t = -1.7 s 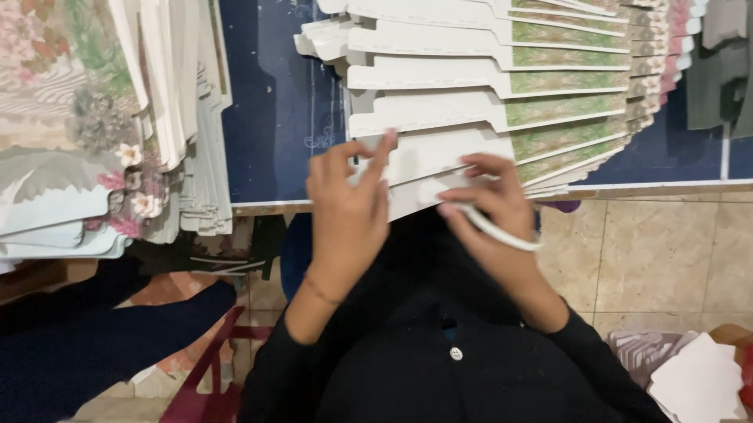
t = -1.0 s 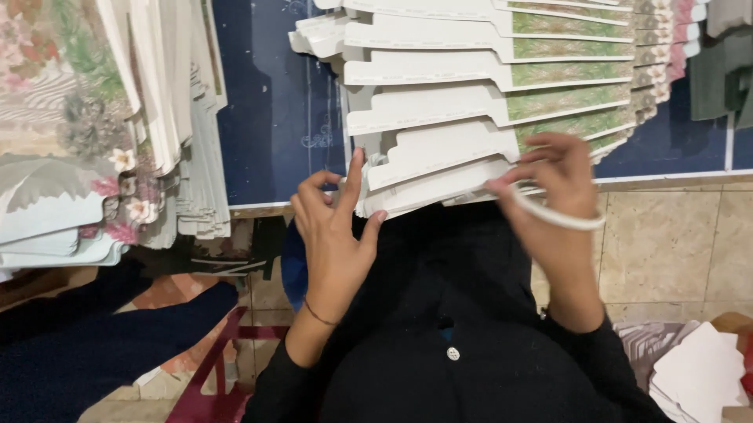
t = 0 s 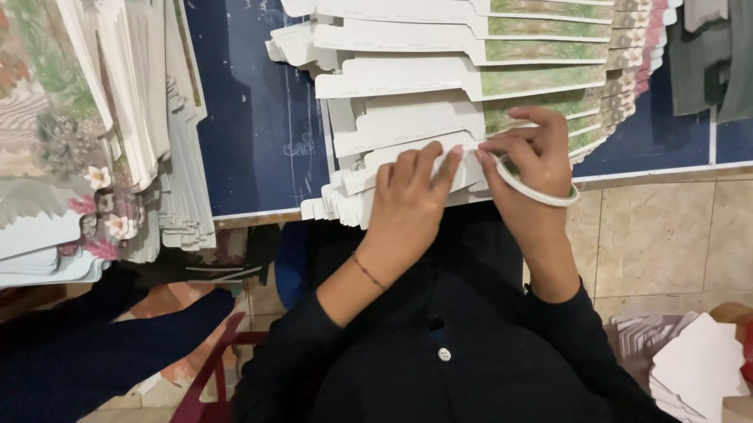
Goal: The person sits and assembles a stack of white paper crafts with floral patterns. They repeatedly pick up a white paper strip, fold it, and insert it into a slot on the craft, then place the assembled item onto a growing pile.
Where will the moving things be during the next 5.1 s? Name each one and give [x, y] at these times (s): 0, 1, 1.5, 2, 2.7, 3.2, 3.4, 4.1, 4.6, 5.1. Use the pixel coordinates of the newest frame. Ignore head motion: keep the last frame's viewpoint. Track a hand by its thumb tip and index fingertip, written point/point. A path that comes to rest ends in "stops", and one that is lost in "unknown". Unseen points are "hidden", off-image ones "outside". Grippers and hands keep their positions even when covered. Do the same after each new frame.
thin white tape roll: [537, 189] [431, 238] [541, 189] [550, 181] [532, 226] [425, 217] [418, 215] [533, 178] [560, 174] [540, 154]
fanned stack of white floral paper cards: [471, 100] [469, 107] [471, 105] [472, 103] [470, 106] [465, 104] [464, 103] [470, 91] [476, 74] [475, 76]
left hand: [436, 179]/[457, 154] [362, 222]/[336, 167] [376, 218]/[376, 167] [405, 151]/[449, 112] [454, 163]/[470, 146] [343, 199]/[319, 140] [345, 199]/[311, 143] [396, 184]/[387, 120] [452, 172]/[445, 95] [367, 69]/[419, 33]
right hand: [482, 143]/[485, 144] [371, 220]/[372, 219] [479, 170]/[496, 169] [487, 147]/[498, 150] [466, 183]/[473, 178] [357, 210]/[359, 202] [356, 204]/[359, 200] [472, 158]/[490, 153] [494, 126]/[510, 136] [488, 110]/[489, 112]

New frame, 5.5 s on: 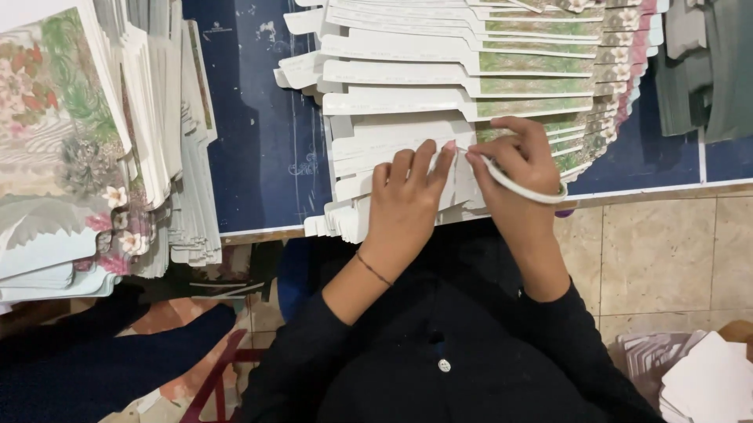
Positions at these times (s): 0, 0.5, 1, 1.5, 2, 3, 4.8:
thin white tape roll: [525, 186] [557, 223] [522, 233] [448, 243] [519, 219] [628, 164] hidden
fanned stack of white floral paper cards: [468, 106] [470, 101] [473, 108] [474, 120] [477, 115] [488, 57] [391, 30]
left hand: [430, 172]/[450, 150] [373, 178]/[396, 143] [389, 216]/[368, 165] [369, 222]/[341, 171] [377, 226]/[343, 169] [473, 135]/[494, 83] [388, 193]/[340, 139]
right hand: [473, 148]/[474, 147] [507, 167]/[514, 169] [459, 193]/[465, 191] [384, 226]/[389, 225] [458, 192]/[468, 191] [534, 116]/[559, 119] [483, 110]/[482, 88]

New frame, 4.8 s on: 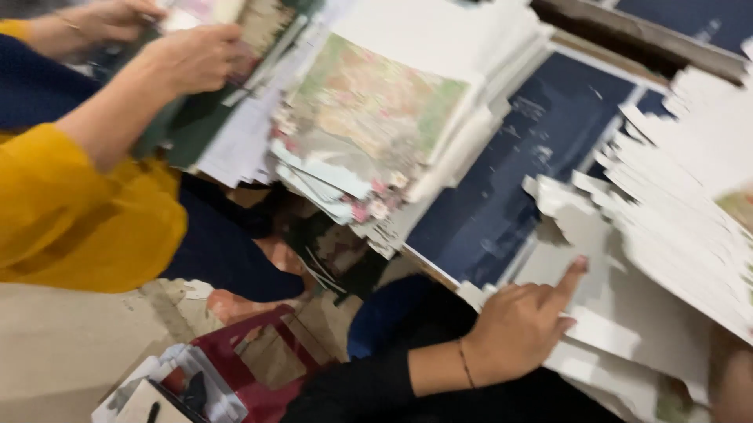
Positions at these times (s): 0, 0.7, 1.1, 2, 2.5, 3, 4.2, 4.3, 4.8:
thin white tape roll: hidden outside outside [645, 417] [606, 408] outside outside outside [585, 397]
fanned stack of white floral paper cards: [688, 229] [711, 312] [713, 322] [714, 332] [706, 339] [717, 335] [710, 338] [714, 345] [698, 331]
left hand: [572, 324]/[581, 262] [652, 411]/[662, 330] [650, 406]/[679, 341] [554, 333]/[591, 304] [551, 337]/[582, 301] [549, 333]/[588, 309] [608, 393]/[657, 372] [571, 386]/[621, 359] [512, 315]/[533, 285]
right hand: [694, 331]/[709, 314] [691, 354]/[694, 355] [698, 366]/[700, 365] [586, 349]/[594, 350] [564, 339]/[570, 343] [700, 374]/[722, 383] [739, 417]/[736, 421] [721, 412]/[717, 411] [540, 343]/[544, 340]

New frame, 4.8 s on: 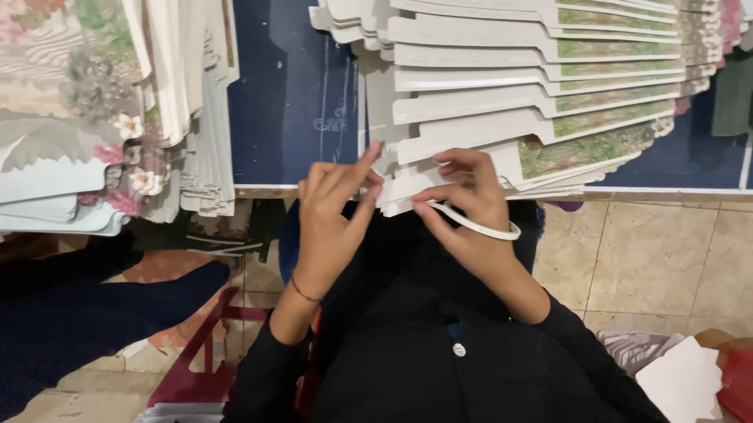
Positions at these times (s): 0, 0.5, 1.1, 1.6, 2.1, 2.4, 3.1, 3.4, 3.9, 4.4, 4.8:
thin white tape roll: [476, 223] [450, 225] [570, 196] [582, 179] [568, 235] [493, 229] [584, 199] [578, 194] [584, 176] [567, 222] [588, 211]
left hand: [379, 188]/[377, 145] [385, 197]/[376, 151] [455, 183]/[480, 132] [465, 144]/[500, 121] [480, 157]/[515, 136] [380, 175]/[389, 121] [385, 201]/[368, 147] [447, 185]/[465, 130] [458, 143]/[496, 110] [476, 161]/[509, 138] [451, 173]/[479, 150]
right hand: [416, 200]/[418, 194] [391, 196]/[392, 190] [507, 166]/[528, 166] [532, 135]/[537, 133] [516, 173]/[525, 170] [431, 197]/[433, 191] [517, 165]/[535, 165] [512, 164]/[534, 163] [528, 135]/[543, 138] [516, 162]/[522, 159] [528, 155]/[540, 154]

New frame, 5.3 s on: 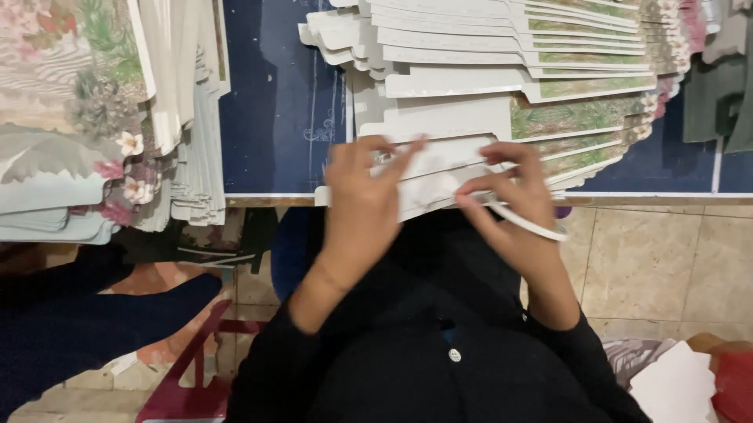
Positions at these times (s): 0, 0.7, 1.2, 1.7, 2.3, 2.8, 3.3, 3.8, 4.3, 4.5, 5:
thin white tape roll: [527, 222] [456, 223] [563, 199] [577, 192] [546, 226] [456, 227] [548, 211] [592, 217] [562, 189] [551, 204] [475, 225]
left hand: [386, 177]/[423, 142] [382, 212]/[366, 152] [393, 209]/[393, 153] [430, 119]/[490, 84] [465, 167]/[495, 143] [371, 203]/[369, 149] [384, 210]/[367, 153] [470, 178]/[498, 143] [462, 170]/[485, 154] [479, 171]/[493, 157] [374, 194]/[382, 142]
right hand: [458, 193]/[465, 189] [395, 210]/[402, 210] [497, 171]/[514, 169] [516, 139]/[532, 142] [496, 174]/[506, 173] [391, 213]/[398, 210] [484, 179]/[502, 180] [522, 162]/[544, 169] [514, 145]/[523, 133] [499, 158]/[506, 158] [413, 213]/[415, 205]

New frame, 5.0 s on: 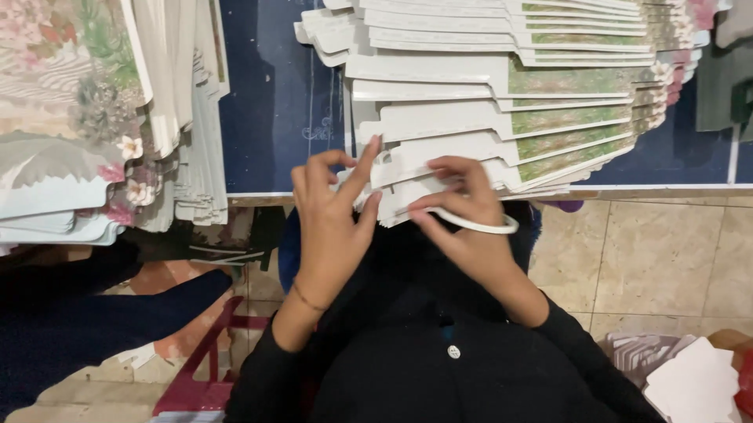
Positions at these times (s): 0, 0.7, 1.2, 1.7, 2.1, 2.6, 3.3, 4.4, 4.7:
thin white tape roll: [474, 222] [566, 194] [605, 207] [561, 194] [550, 220] [450, 231] [563, 195] [563, 231] [474, 231]
left hand: [373, 192]/[379, 140] [389, 210]/[383, 167] [455, 155]/[493, 124] [466, 174]/[486, 159] [458, 185]/[487, 156] [378, 212]/[369, 158] [428, 199]/[441, 148] [477, 174]/[500, 150] [379, 203]/[378, 149]
right hand: [412, 211]/[413, 203] [504, 170]/[520, 170] [539, 152]/[552, 157] [508, 149]/[516, 147] [495, 181]/[499, 177] [391, 213]/[396, 211] [506, 168]/[524, 169] [507, 177]/[512, 176] [409, 217]/[413, 212]

